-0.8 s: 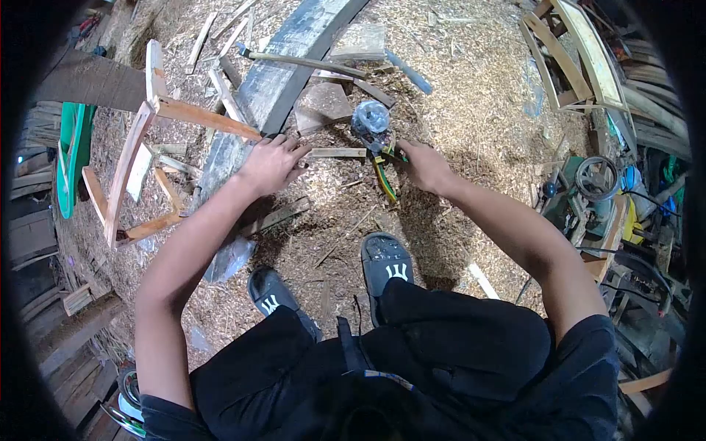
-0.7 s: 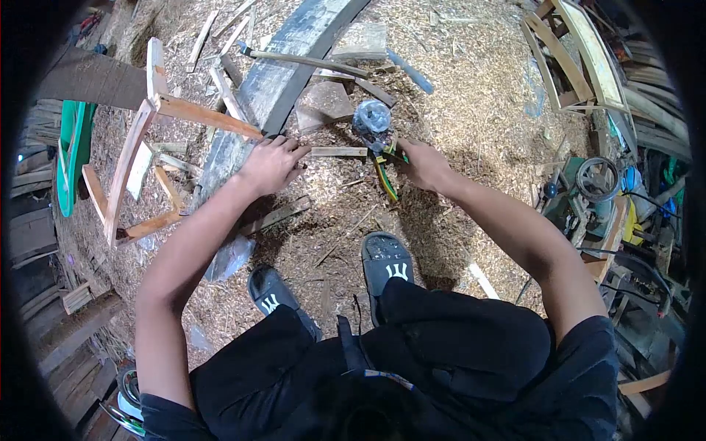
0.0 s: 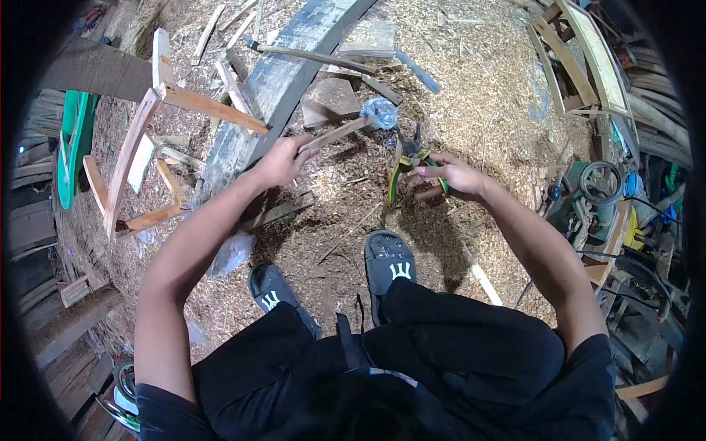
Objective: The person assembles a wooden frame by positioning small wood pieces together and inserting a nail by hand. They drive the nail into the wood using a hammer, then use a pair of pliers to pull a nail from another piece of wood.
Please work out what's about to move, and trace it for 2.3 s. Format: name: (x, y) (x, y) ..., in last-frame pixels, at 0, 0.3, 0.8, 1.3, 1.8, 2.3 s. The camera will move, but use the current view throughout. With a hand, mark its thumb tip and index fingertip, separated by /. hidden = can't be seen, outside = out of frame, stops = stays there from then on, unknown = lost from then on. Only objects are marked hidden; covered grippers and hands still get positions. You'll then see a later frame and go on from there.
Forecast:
green and yellow pliers: (410, 162) (414, 148) (387, 149) (385, 147) (390, 144) (389, 151)
right hand: (417, 170)/(411, 171) (424, 158)/(413, 152) (400, 150)/(390, 154) (390, 138)/(379, 154) (385, 140)/(388, 153) (395, 149)/(387, 152)

